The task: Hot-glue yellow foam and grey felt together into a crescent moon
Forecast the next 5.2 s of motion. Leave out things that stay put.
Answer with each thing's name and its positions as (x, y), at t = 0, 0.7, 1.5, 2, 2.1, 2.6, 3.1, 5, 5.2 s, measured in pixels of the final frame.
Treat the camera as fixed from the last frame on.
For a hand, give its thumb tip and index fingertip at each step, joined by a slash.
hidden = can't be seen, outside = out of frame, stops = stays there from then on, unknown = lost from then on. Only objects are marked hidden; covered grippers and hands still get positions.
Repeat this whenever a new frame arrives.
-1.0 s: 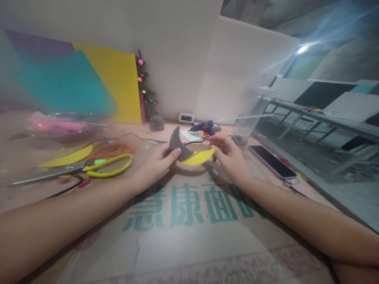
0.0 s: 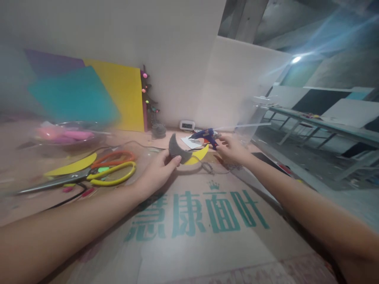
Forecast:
blue hot glue gun: (207, 136) (209, 130) (225, 156) (221, 161) (221, 161) (221, 161) hidden (207, 136) (208, 138)
right hand: (215, 147)/(216, 141) (208, 138)/(208, 139) (221, 158)/(223, 171) (215, 165)/(218, 168) (214, 164)/(216, 166) (214, 164)/(216, 165) unknown

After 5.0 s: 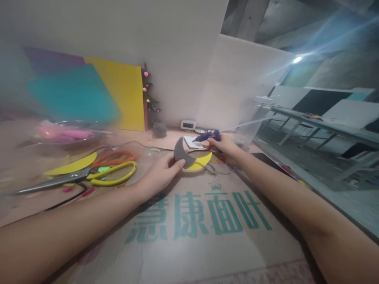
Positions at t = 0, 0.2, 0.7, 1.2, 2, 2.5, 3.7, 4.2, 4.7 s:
yellow crescent moon partly wrapped in grey yarn: (188, 162) (189, 162) (188, 161) (185, 158) (186, 159) (191, 167) (194, 174) (195, 172) (188, 159)
left hand: (185, 161)/(186, 161) (185, 161)/(185, 162) (185, 160)/(185, 162) (182, 156)/(182, 158) (182, 155)/(181, 159) (188, 163)/(183, 169) (191, 168)/(190, 173) (190, 165)/(187, 173) (185, 157)/(185, 158)
right hand: (208, 141)/(211, 141) (213, 146)/(218, 142) (222, 147)/(223, 148) (204, 167)/(201, 166) (219, 153)/(222, 157) (216, 144)/(219, 149) (204, 173)/(204, 173) (202, 162)/(199, 162) (201, 157)/(205, 163)

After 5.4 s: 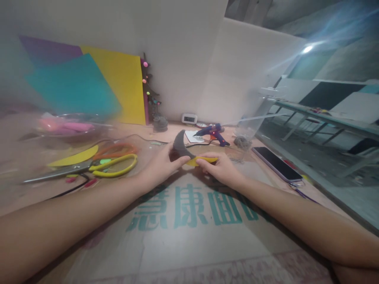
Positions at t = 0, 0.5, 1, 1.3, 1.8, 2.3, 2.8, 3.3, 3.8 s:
yellow crescent moon partly wrapped in grey yarn: (189, 155) (196, 164) (196, 162) (195, 161) (194, 162) (195, 162) (199, 154) stops
left hand: (190, 157)/(188, 149) (190, 161)/(190, 153) (190, 163)/(187, 164) (190, 162)/(187, 162) (189, 163)/(186, 163) (189, 161)/(186, 163) (186, 154)/(188, 155) (184, 153)/(184, 156) (186, 154)/(183, 161)
right hand: (197, 161)/(194, 165) (198, 158)/(200, 166) (197, 161)/(198, 165) (197, 161)/(197, 166) (196, 163)/(201, 171) (196, 163)/(199, 169) (201, 149)/(201, 156) stops

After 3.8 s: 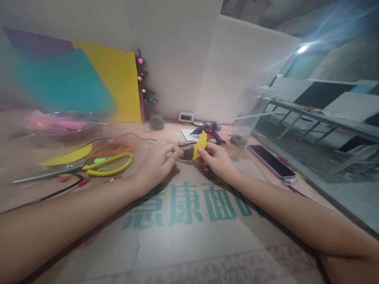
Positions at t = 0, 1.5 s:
left hand: (182, 152)/(178, 159) (185, 157)/(184, 154)
right hand: (197, 148)/(197, 153) (195, 155)/(196, 161)

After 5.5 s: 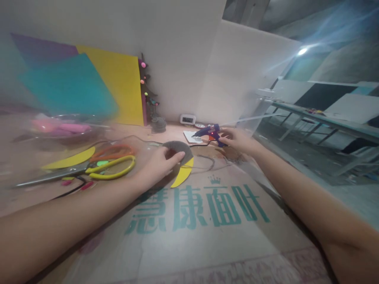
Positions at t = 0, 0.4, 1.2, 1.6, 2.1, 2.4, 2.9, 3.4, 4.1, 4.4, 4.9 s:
yellow crescent moon partly wrapped in grey yarn: (187, 157) (187, 157) (186, 156) (182, 150) stops
blue hot glue gun: (210, 132) (210, 132) (221, 148) (219, 157) (213, 165) stops
left hand: (185, 152)/(183, 156) (184, 152)/(181, 158) (182, 150)/(180, 158) (177, 146)/(175, 152) (179, 145)/(178, 150) (180, 146)/(178, 153) stops
right hand: (218, 140)/(216, 135) (208, 138)/(210, 136) (213, 156)/(213, 161) (211, 166)/(208, 162) (205, 173)/(211, 172) stops

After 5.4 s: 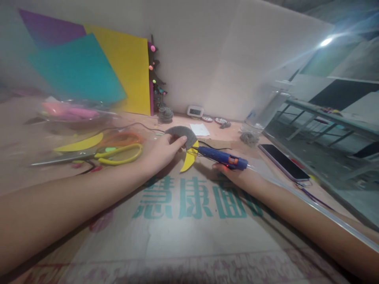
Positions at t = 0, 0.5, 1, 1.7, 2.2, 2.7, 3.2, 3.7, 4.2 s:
blue hot glue gun: (221, 158) (222, 156) (224, 154) (226, 152) (228, 153) (234, 150) (221, 161) stops
right hand: (213, 163)/(219, 165) (215, 162)/(220, 164) (217, 158)/(224, 163) (218, 156)/(225, 161) (219, 157)/(225, 161) (223, 155)/(229, 157) (212, 165)/(224, 168) stops

